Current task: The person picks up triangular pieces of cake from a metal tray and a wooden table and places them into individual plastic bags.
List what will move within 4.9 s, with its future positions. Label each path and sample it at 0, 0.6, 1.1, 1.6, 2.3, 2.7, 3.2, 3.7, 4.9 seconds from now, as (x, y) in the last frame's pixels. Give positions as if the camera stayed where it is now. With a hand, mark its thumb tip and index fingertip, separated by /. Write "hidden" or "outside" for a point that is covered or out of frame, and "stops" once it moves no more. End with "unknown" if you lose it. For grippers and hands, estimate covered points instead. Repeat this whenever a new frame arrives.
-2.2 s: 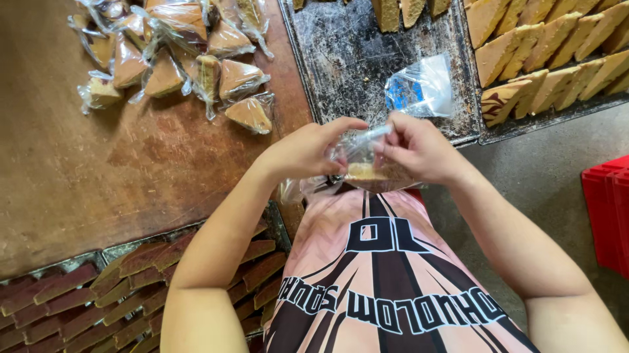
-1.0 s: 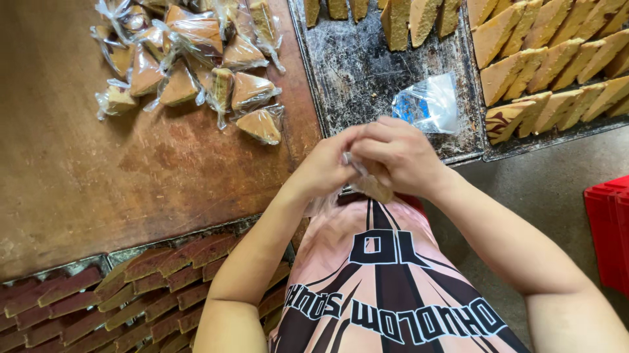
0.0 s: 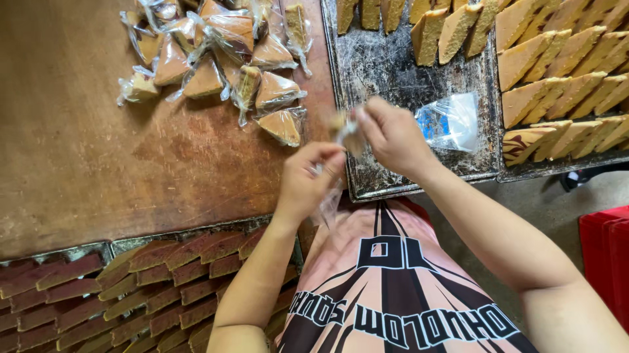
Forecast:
triangular yellow cake slice: (428, 37) (428, 37) (428, 37) (428, 37) (408, 51) (377, 133) (385, 173) (385, 107) hidden
small clear plastic bag: hidden (387, 116) (378, 144) (356, 143) (354, 140) (370, 133) (382, 167) (383, 118) (375, 175)
left hand: (342, 157)/(343, 153) (311, 123)/(328, 118) (364, 147)/(358, 150) (350, 159)/(365, 149) (331, 150)/(347, 122) (375, 163)/(397, 129) (365, 159)/(353, 141) (378, 158)/(369, 159) (372, 181)/(376, 144)
right hand: (359, 120)/(355, 118) (407, 138)/(406, 141) (409, 144)/(422, 118) (359, 139)/(366, 122) (411, 70)/(420, 57) (387, 164)/(388, 143) (397, 163)/(415, 171) (408, 153)/(404, 150) (376, 167)/(378, 167)

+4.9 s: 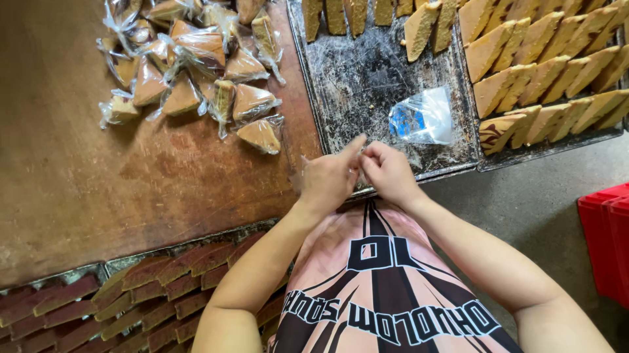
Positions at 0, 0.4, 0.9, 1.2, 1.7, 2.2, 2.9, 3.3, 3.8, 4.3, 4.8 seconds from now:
triangular yellow cake slice: (420, 31) (420, 31) (420, 31) (420, 31) (420, 31) (420, 31) (420, 31) (420, 31) (416, 35) (395, 55) (364, 128)
small clear plastic bag: (361, 171) (367, 188) (365, 137) hidden hidden hidden hidden hidden hidden hidden hidden
small clear plastic bag: hidden hidden hidden (338, 200) (379, 176) (386, 141) (373, 130) (345, 130) (284, 140) (346, 142) (348, 181)
left hand: (358, 177)/(359, 140) (376, 192)/(374, 178) (341, 169)/(338, 157) (325, 155)/(323, 170) (367, 157)/(343, 168) (310, 136)/(296, 158) (373, 146)/(369, 148) (326, 133)/(323, 141) (267, 157)/(264, 133) (331, 146)/(340, 118) (336, 179)/(347, 165)
right hand: (361, 163)/(363, 163) (368, 173)/(371, 168) (370, 111)/(363, 121) (326, 149)/(316, 150) (402, 150)/(393, 152) (406, 139)/(403, 144) (390, 153)/(391, 130) (350, 148)/(352, 124) (411, 15)/outside (416, 65)/(424, 50) (382, 135)/(381, 133)

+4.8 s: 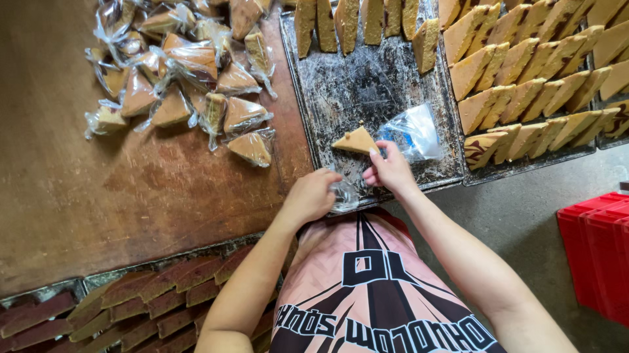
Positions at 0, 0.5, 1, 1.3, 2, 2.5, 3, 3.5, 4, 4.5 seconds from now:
triangular yellow cake slice: (357, 142) (340, 143) (356, 153) (356, 153) (354, 141) (358, 153) (354, 163) (356, 144) (376, 211) (362, 212)
small clear plastic bag: (342, 194) (346, 199) (350, 191) (360, 194) (356, 202) (355, 180) (351, 155) (357, 141) (368, 206) (356, 206)
small clear plastic bag: hidden hidden hidden hidden hidden (316, 225) (265, 175) (272, 168) (341, 210) hidden
left hand: (331, 192)/(341, 178) (330, 196)/(340, 183) (335, 190)/(345, 179) (343, 192)/(355, 179) (343, 196)/(354, 185) (338, 180)/(345, 155) (338, 161)/(335, 133) (342, 172)/(339, 167) (351, 185)/(344, 197) (352, 199)/(368, 163)
right hand: (374, 149)/(372, 147) (338, 135)/(344, 133) (393, 179)/(391, 158) (391, 191)/(388, 155) (362, 155)/(357, 127) (366, 165)/(363, 137) (368, 172)/(375, 172) (377, 136)/(376, 128) (386, 185)/(376, 188) (352, 186)/(357, 183)

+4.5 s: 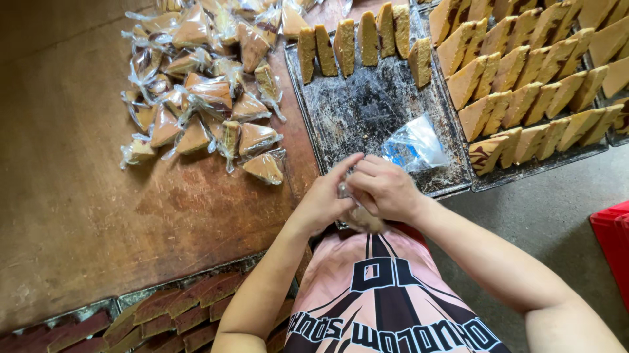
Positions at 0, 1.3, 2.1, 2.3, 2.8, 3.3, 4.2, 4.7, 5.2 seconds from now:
triangular yellow cake slice: (366, 216) hidden hidden hidden (328, 7) stops
triangular yellow cake slice: (421, 62) (421, 62) (421, 62) (421, 62) (421, 62) (419, 52) (384, 205) (416, 213) (384, 190)
small clear plastic bag: (362, 212) hidden hidden hidden (328, 7) stops
small clear plastic bag: hidden (350, 188) (382, 161) (375, 156) (363, 169) (361, 164) (377, 195) (412, 211) (385, 196)
left hand: (353, 203)/(365, 167) (314, 168)/(333, 184) (370, 173)/(365, 171) (386, 177)/(362, 181) (352, 183)/(365, 174) (344, 168)/(356, 146) (364, 193)/(354, 183) (374, 189)/(380, 196) (371, 196)/(367, 195)
right hand: (351, 190)/(356, 187) (347, 201)/(349, 170) (408, 161)/(416, 148) (379, 177)/(376, 167) (371, 159)/(369, 136) (416, 62)/(427, 52) (391, 187)/(413, 190) (400, 189)/(390, 194) (398, 206)/(392, 203)

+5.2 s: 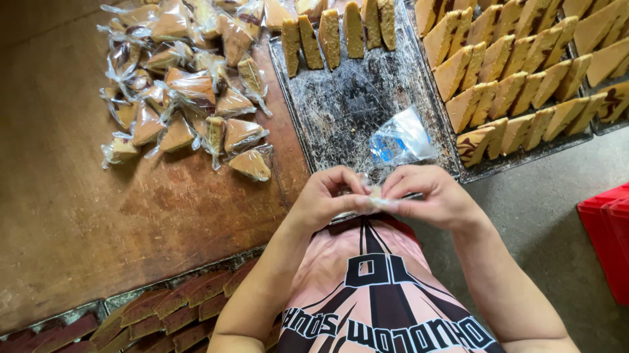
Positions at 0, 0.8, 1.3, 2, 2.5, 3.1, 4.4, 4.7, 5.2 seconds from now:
triangular yellow cake slice: (374, 194) (361, 220) (355, 231) hidden hidden hidden hidden hidden hidden
small clear plastic bag: (375, 199) (358, 200) (362, 223) hidden hidden hidden hidden hidden hidden
plastic bag packet with blue label: (401, 139) (401, 139) (401, 139) (401, 139) (401, 139) (400, 149) (395, 144) (401, 144) (390, 151)
left hand: (361, 200)/(357, 198) (363, 198)/(359, 195) (352, 213)/(345, 211) (350, 218)/(353, 176) (375, 199)/(381, 179) (368, 160)/(373, 144) (374, 157)/(376, 151) (380, 156)/(375, 142) (377, 160)/(365, 154)
right hand: (389, 209)/(382, 206) (357, 189)/(360, 188) (352, 196)/(354, 204) (450, 173)/(457, 152) (431, 196)/(434, 185) (440, 196)/(438, 182) (395, 148)/(388, 139) (380, 157)/(377, 147) (387, 158)/(395, 142)

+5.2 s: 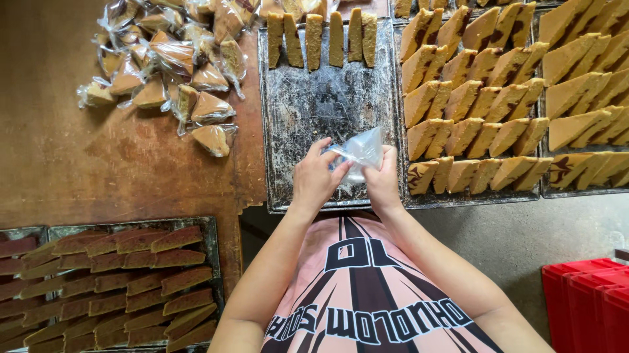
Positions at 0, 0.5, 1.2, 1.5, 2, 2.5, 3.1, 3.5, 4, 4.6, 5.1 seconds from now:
plastic bag packet with blue label: (358, 154) (334, 171) (322, 183) (280, 158) (247, 173) stops
stack of clear plastic bags: (362, 151) (341, 169) (327, 182) (219, 178) (228, 184) (208, 180) (283, 181) (341, 170) (352, 179) (366, 186) (365, 181)
wrapped golden cake wedge: (212, 139) (212, 139) (212, 139) (212, 139) (198, 130) (248, 141) (249, 166) stops
left hand: (349, 162)/(339, 154) (330, 177)/(325, 173) (332, 185)/(322, 168) (210, 193)/(209, 178) (214, 195)/(214, 180) (199, 199)/(191, 179) (260, 189)/(264, 166) (322, 172)/(306, 149) (332, 180)/(337, 174) (380, 202)/(353, 194) (359, 185)/(350, 181)
right hand: (361, 163)/(371, 149) (356, 168)/(348, 166) (340, 172)/(339, 174) (308, 137)/(310, 143) (223, 135)/(222, 123) (261, 156)/(271, 143) (304, 167)/(288, 164) (343, 167)/(337, 154) (377, 182)/(361, 177) (368, 188)/(360, 183) (371, 177)/(359, 178)

